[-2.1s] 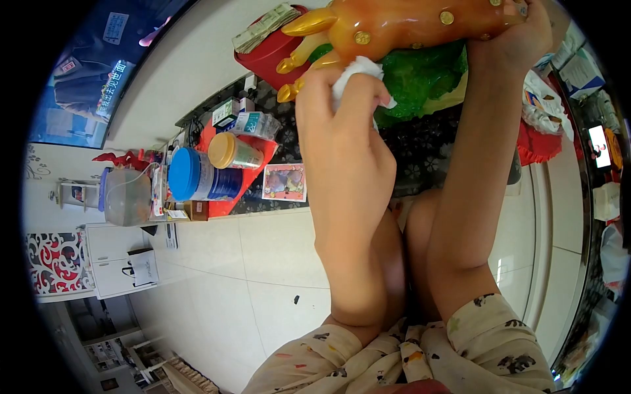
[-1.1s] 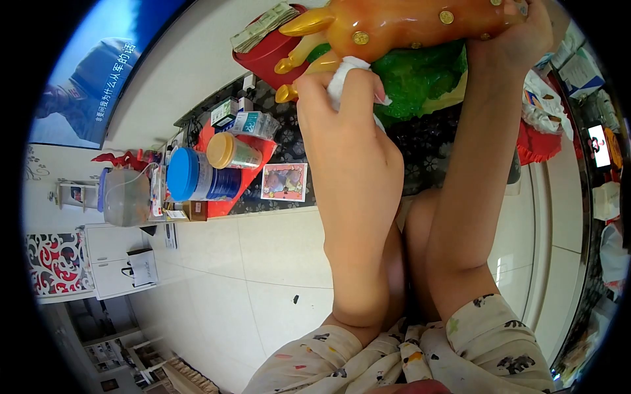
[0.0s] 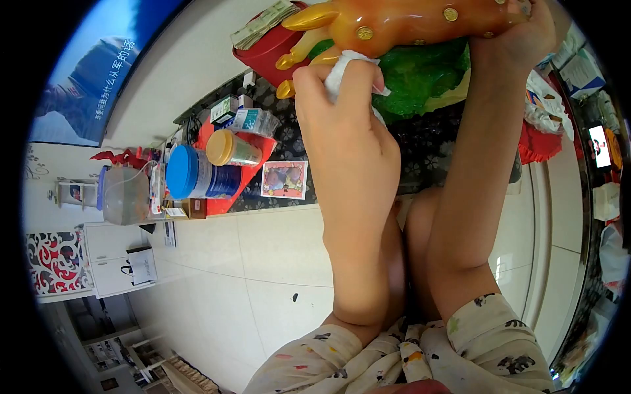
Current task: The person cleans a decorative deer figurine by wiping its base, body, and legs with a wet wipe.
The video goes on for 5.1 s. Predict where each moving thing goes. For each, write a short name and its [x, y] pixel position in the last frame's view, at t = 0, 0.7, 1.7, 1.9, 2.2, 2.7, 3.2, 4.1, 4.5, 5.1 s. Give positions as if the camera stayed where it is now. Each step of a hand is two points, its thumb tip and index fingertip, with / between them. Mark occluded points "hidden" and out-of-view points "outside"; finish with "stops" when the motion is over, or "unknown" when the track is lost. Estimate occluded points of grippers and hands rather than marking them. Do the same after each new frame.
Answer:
orange deer figurine on green base: [419, 32] [418, 31] [417, 31] [415, 30] [411, 30] [404, 29] [404, 30] [408, 30] [415, 30] [414, 29]
white wet wipe: [348, 73] [345, 73] [360, 87] [359, 101] [360, 106] [364, 100] [356, 101] [356, 93] [316, 98] [360, 84]
left hand: [356, 89]/[376, 82] [359, 85]/[370, 83] [387, 118]/[389, 97] [384, 124]/[386, 102] [387, 119]/[385, 98] [388, 113]/[388, 94] [378, 110]/[375, 95] [379, 114]/[380, 95] [340, 116]/[341, 98] [384, 106]/[382, 93]

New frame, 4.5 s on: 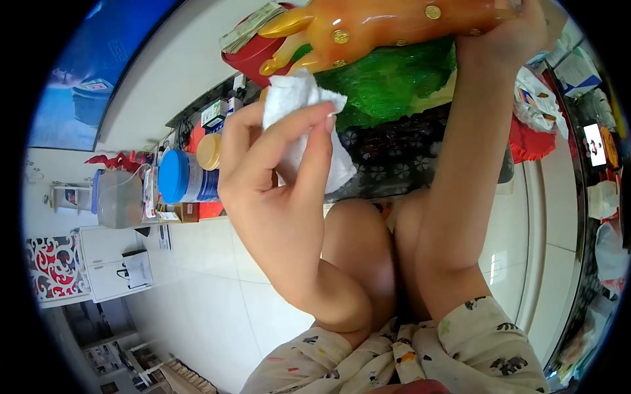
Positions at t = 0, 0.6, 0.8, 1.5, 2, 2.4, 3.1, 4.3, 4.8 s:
orange deer figurine on green base: [401, 31] [400, 30] [399, 30] [405, 30] [402, 29] [389, 34] stops
white wet wipe: [296, 106] [341, 90] [344, 87] [348, 78] [357, 77] [326, 82] [347, 77] [325, 103] [296, 109]
left hand: [320, 123]/[321, 105] [366, 112]/[364, 98] [367, 113]/[365, 101] [373, 100]/[378, 90] [377, 100]/[388, 92] [345, 100]/[353, 93] [364, 105]/[376, 95] [353, 126]/[354, 109] [325, 111]/[323, 105]

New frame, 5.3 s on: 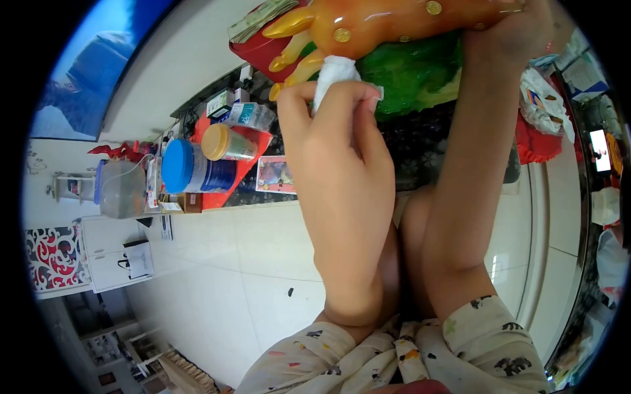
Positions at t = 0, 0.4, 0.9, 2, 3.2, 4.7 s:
white wet wipe: [337, 79] [338, 87] [338, 85] [332, 73] [338, 73] [309, 96]
left hand: [363, 103]/[366, 94] [360, 96]/[360, 94] [360, 99]/[363, 94] [361, 86]/[367, 77] [354, 84]/[366, 73] [333, 86]/[328, 79]

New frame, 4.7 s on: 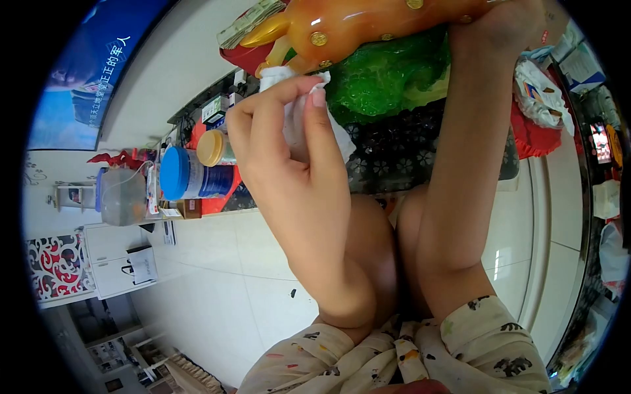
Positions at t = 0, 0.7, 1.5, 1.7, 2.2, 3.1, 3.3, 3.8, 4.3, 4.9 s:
orange deer figurine on green base: [385, 25] [388, 24] [386, 25] [387, 24] [368, 31] [381, 19] [382, 19] [374, 27] [371, 31] [379, 32]
white wet wipe: [291, 103] [264, 115] [333, 72] [336, 72] [334, 77] [335, 81] [336, 81] [323, 84] stops
left hand: [314, 92]/[309, 85] [279, 107]/[280, 105] [368, 88]/[369, 84] [372, 92]/[372, 86] [360, 100]/[361, 92] [360, 100]/[361, 95] [359, 100]/[362, 95] [344, 101]/[348, 98] stops

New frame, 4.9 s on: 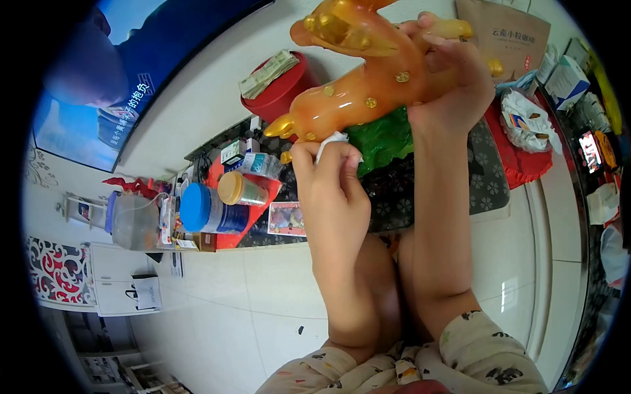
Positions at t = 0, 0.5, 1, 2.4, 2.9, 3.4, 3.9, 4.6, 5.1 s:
orange deer figurine on green base: [373, 101] [377, 97] [399, 84] [396, 72] [399, 79] [397, 80] [400, 79] [406, 76] [414, 79]
white wet wipe: [333, 144] [318, 145] [329, 133] [352, 118] [343, 123] [300, 155] [277, 171] [319, 150] [315, 147]
left hand: [349, 156]/[350, 153] [342, 148]/[341, 151] [351, 146]/[352, 143] [378, 129]/[378, 124] [368, 130]/[364, 128] [303, 144]/[294, 144] [274, 156]/[270, 153] [333, 143]/[327, 139] [335, 150]/[331, 142]
right hand: [456, 42]/[438, 26] [473, 44]/[455, 21] [497, 43]/[472, 13] [487, 18]/outside [491, 23]/outside [492, 23]/outside [492, 23]/outside [492, 22]/outside [501, 32]/[465, 5]

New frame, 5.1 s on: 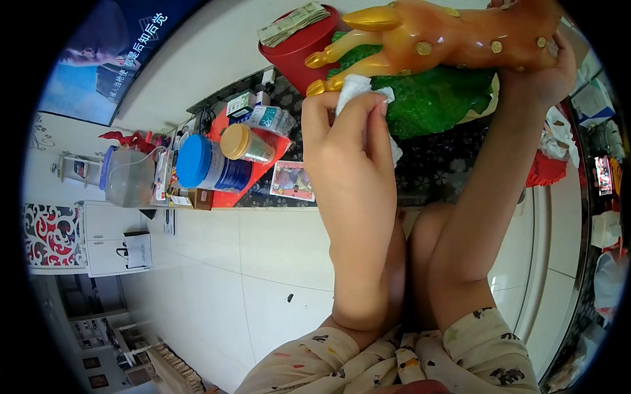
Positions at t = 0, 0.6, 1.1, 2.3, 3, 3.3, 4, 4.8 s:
white wet wipe: [358, 98] [334, 117] [343, 111] [358, 91] [364, 89] [353, 86] [365, 85] [357, 84]
left hand: [381, 105]/[378, 95] [357, 108]/[345, 100] [365, 104]/[356, 94] [385, 98]/[381, 91] [381, 103]/[388, 94] [373, 87]/[372, 85] [385, 99]/[389, 92] [384, 92]/[385, 90]

